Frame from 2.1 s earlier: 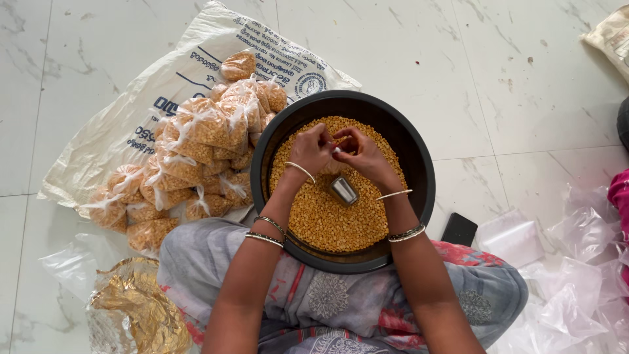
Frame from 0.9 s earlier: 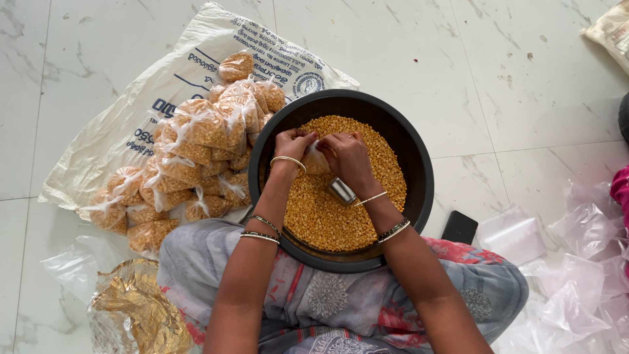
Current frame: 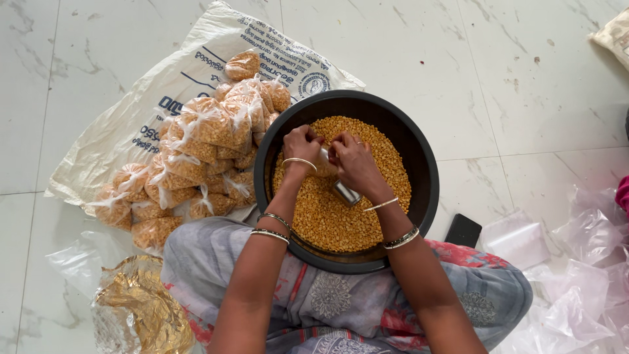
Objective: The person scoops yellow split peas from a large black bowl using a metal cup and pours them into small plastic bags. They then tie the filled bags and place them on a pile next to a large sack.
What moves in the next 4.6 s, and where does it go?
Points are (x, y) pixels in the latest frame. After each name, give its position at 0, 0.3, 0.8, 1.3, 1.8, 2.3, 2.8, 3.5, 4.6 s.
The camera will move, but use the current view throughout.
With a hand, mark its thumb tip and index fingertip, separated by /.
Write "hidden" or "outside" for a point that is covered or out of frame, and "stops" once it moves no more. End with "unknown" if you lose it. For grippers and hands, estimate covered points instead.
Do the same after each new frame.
small plastic bag of split peas: (323, 164) (324, 165) (330, 165) (324, 166) (324, 164) (334, 164) (337, 161) (248, 89) (241, 97)
left hand: (322, 139)/(316, 140) (318, 139)/(313, 141) (325, 146)/(328, 140) (318, 140)/(324, 137) (317, 140)/(324, 137) (337, 160)/(333, 145) (335, 153)/(329, 149) (259, 109)/(254, 111) (272, 112)/(245, 97)
right hand: (335, 161)/(334, 158) (338, 175)/(334, 167) (340, 151)/(340, 150) (332, 165)/(333, 161) (334, 166)/(333, 163) (340, 150)/(342, 146) (344, 142)/(346, 139) (351, 133)/(354, 132) (345, 144)/(348, 141)

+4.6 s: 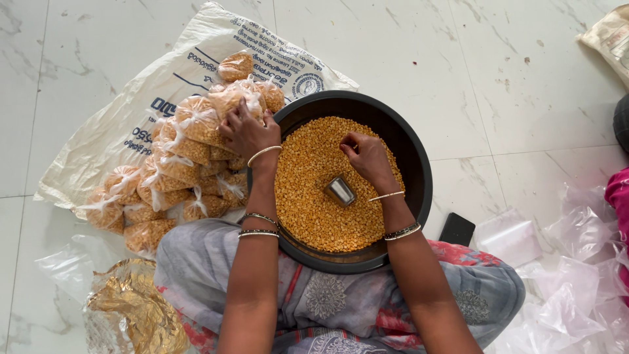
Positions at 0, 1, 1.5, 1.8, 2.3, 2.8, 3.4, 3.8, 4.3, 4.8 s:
small clear plastic bag: hidden hidden hidden hidden hidden (541, 244) (334, 124) (334, 131) (335, 131) (335, 124)
left hand: (267, 116)/(240, 101) (295, 117)/(274, 125) (292, 113)/(271, 115) (293, 115)/(274, 117) (291, 119)/(271, 116) (307, 121)/(309, 112) (321, 117)/(320, 124) (318, 131)/(320, 102) (327, 133)/(324, 130) (321, 122)/(316, 120)
right hand: (341, 147)/(343, 144) (376, 158)/(374, 156) (493, 229)/(491, 227) (517, 269)/(522, 272) (472, 314)/(475, 316) (549, 253)/(552, 240) (353, 143)/(335, 134) (354, 146)/(341, 143) (346, 135)/(361, 136) (351, 136)/(361, 127)

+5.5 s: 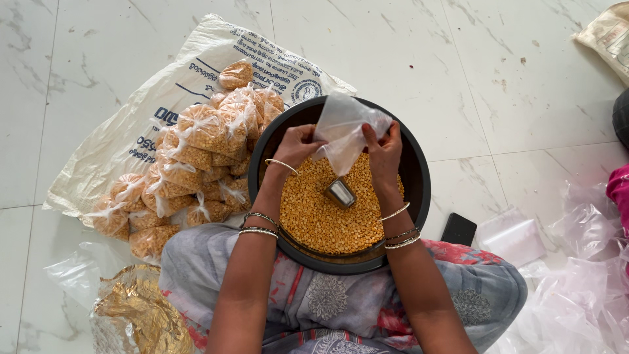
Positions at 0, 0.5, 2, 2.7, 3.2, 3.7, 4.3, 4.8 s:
small clear plastic bag: (346, 128) (330, 109) (331, 110) (341, 111) (330, 113) (341, 124) (332, 144) (326, 142)
left hand: (325, 146)/(325, 136) (315, 125)/(316, 124) (344, 151)/(326, 130) (309, 125)/(309, 121) (318, 129)/(318, 134) (327, 137)/(322, 136) (316, 124)/(316, 136) (308, 121)/(314, 130)
right hand: (363, 126)/(373, 122) (345, 142)/(352, 131) (365, 128)/(353, 132) (340, 142)/(337, 144) (343, 139)/(351, 137) (346, 139)/(346, 137) (358, 136)/(354, 135) (353, 140)/(352, 136)

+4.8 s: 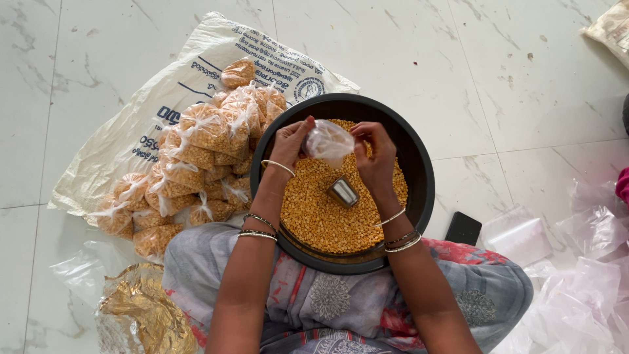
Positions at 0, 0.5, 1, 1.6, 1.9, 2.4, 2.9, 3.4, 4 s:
small clear plastic bag: (328, 142) (318, 167) (319, 142) (321, 140) (321, 143) (322, 177) (326, 197) (323, 161) (315, 156)
small metal cup: (344, 192) (344, 192) (344, 192) (327, 214) (328, 207) (346, 161) (338, 138) (353, 132) (338, 149)
left hand: (310, 120)/(316, 129) (326, 137)/(330, 146) (304, 115)/(310, 124) (304, 115)/(311, 125) (305, 117)/(311, 124) (332, 149)/(333, 153) (339, 171)/(336, 179) (318, 131)/(322, 137) (309, 126)/(314, 134)
right hand: (354, 140)/(354, 135) (325, 176)/(322, 155) (339, 155)/(344, 147) (320, 212)/(327, 205) (321, 203)/(328, 198) (332, 163)/(343, 160) (339, 153)/(343, 148) (345, 143)/(363, 137) (330, 168)/(334, 132)

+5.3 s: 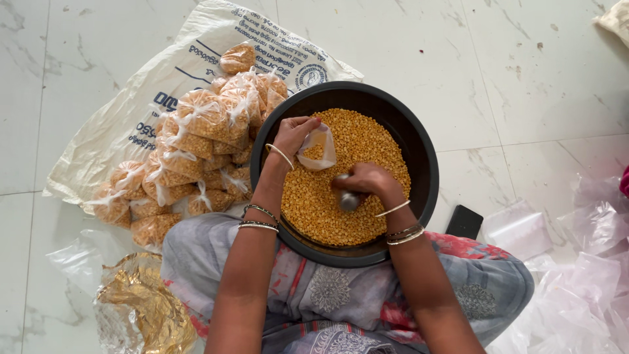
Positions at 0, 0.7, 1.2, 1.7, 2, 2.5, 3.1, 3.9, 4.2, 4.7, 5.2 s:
small clear plastic bag: (316, 148) (315, 153) (315, 153) (315, 151) (312, 153) (315, 152) (315, 155) (316, 153) (316, 154) (316, 154) (337, 145)
small metal cup: (348, 195) (343, 159) (346, 127) (355, 123) (339, 139) (333, 139) (329, 136) (352, 154) (335, 193) stops
right hand: (333, 185)/(350, 191) (333, 151)/(349, 153) (347, 143)/(352, 137) (343, 135)/(365, 128) (328, 156)/(351, 117) (325, 159)/(333, 124) (330, 149)/(322, 127) (348, 171)/(349, 142) (336, 180)/(339, 167) (324, 159)/(326, 157) (353, 136)/(361, 137)

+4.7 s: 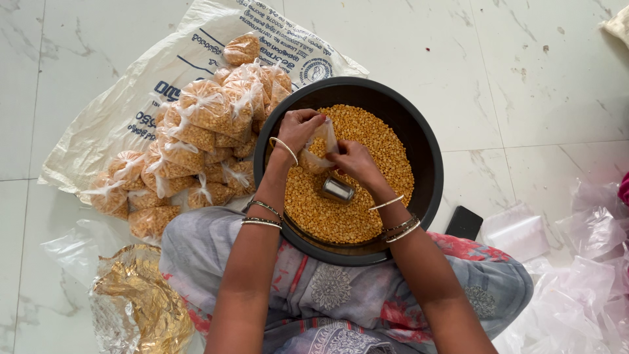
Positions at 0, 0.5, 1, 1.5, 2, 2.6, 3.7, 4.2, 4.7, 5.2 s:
small clear plastic bag: (318, 149) (341, 141) (340, 144) (343, 146) (334, 155) (330, 152) (335, 154) (340, 160) (341, 168) (339, 168)
left hand: (323, 116)/(324, 117) (330, 122)/(331, 118) (320, 124)/(328, 119) (340, 147)/(341, 124) (332, 132)/(322, 133) (311, 114)/(315, 127) (345, 126)/(343, 132) (347, 142)/(340, 138) (338, 152)/(338, 147) (337, 149)/(337, 145)
right hand: (327, 155)/(329, 153) (358, 133)/(366, 134) (369, 135)/(375, 131) (373, 138)/(366, 127) (350, 160)/(349, 156) (342, 150)/(345, 148) (351, 127)/(349, 133) (352, 130)/(349, 134) (343, 143)/(341, 148) (343, 146)/(338, 144)

